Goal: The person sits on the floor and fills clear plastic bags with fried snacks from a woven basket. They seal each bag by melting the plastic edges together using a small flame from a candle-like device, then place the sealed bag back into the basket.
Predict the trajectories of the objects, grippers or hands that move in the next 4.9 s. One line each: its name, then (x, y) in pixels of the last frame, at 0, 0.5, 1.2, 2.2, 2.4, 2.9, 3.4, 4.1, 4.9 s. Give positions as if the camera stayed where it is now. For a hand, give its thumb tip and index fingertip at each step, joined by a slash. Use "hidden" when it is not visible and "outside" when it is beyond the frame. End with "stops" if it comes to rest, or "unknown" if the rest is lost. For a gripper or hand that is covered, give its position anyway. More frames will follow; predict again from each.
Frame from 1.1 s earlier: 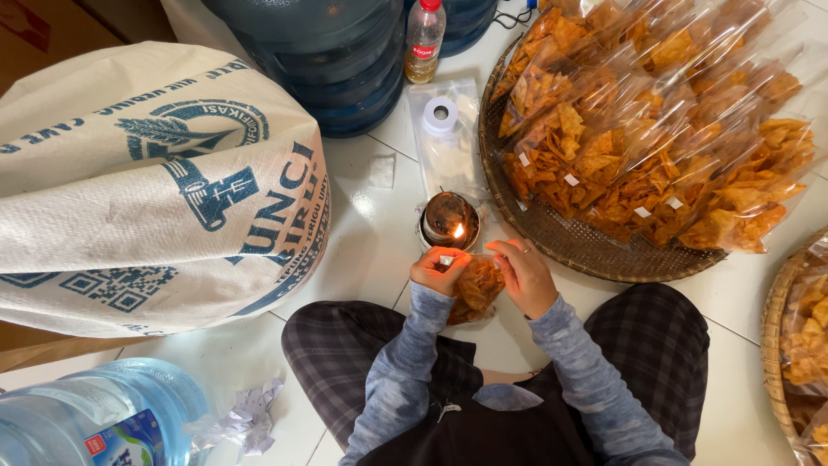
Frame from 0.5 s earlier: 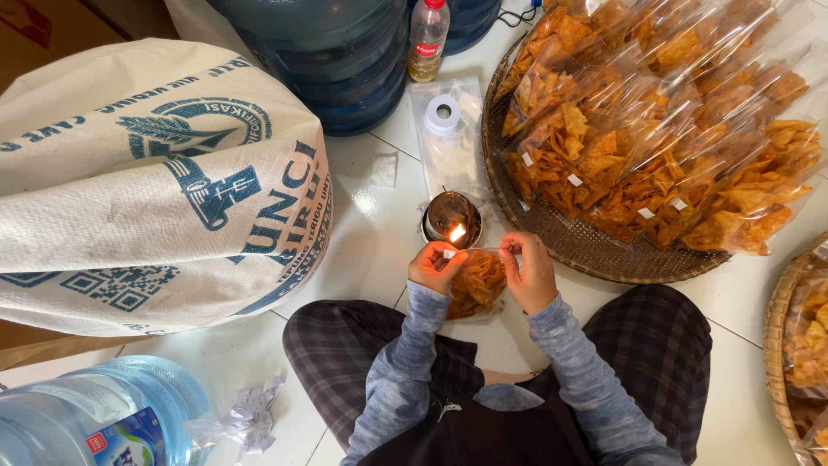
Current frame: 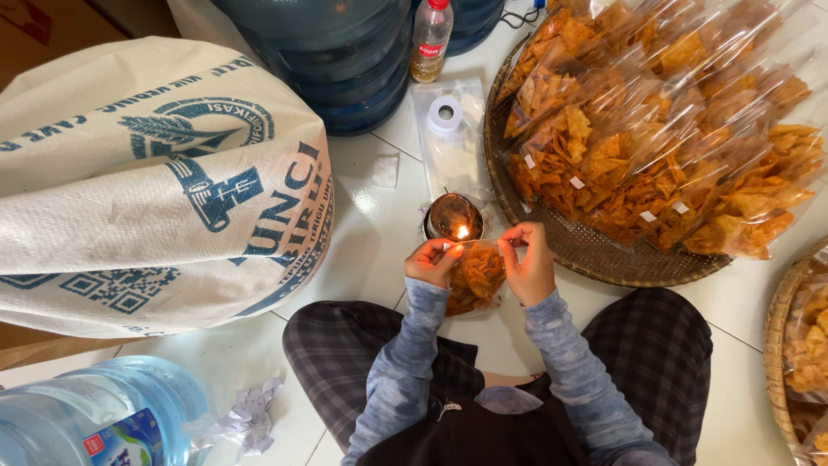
clear plastic bag of fried chips: (474, 276) (472, 275) (481, 286) (489, 302) (491, 300) (501, 317) (609, 292) hidden hidden
left hand: (457, 248)/(453, 245) (453, 245)/(451, 242) (469, 261)/(464, 257) (485, 277)/(481, 271) (484, 276)/(479, 271) (498, 287)/(495, 282) (509, 308)/(502, 296) (499, 313)/(490, 298) (499, 305)/(488, 290)
right hand: (501, 240)/(515, 231) (500, 238)/(515, 230) (509, 260)/(492, 242) (491, 264)/(495, 268) (504, 263)/(503, 251) (515, 305)/(533, 297) (666, 309)/(661, 303) outside (809, 226)/outside

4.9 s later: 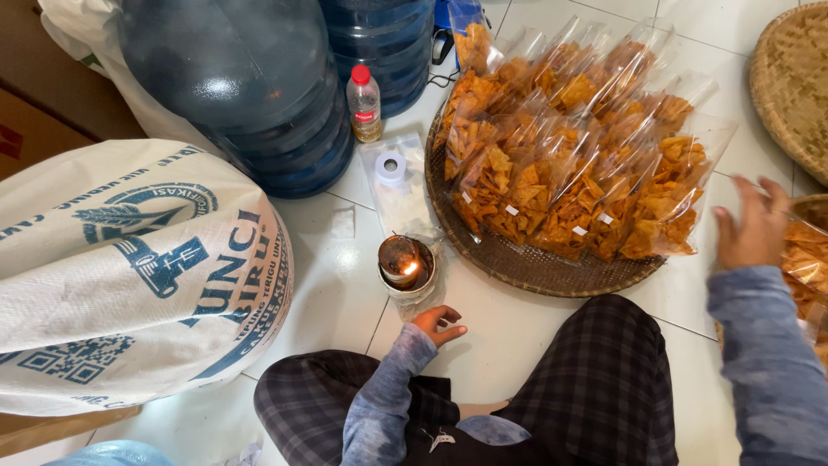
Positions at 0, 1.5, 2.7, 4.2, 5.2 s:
clear plastic bag of fried chips: (664, 214) (456, 341) (427, 341) (428, 330) (424, 317)
left hand: (465, 332)/(456, 320) (457, 338)/(452, 306) (394, 298)/(404, 304) (419, 301)/(416, 293) (413, 285)/(411, 282)
right hand: (716, 213)/(737, 189) (464, 314)/(492, 267) (459, 292)/(438, 298) (457, 288)/(447, 290) (427, 279)/(428, 274)

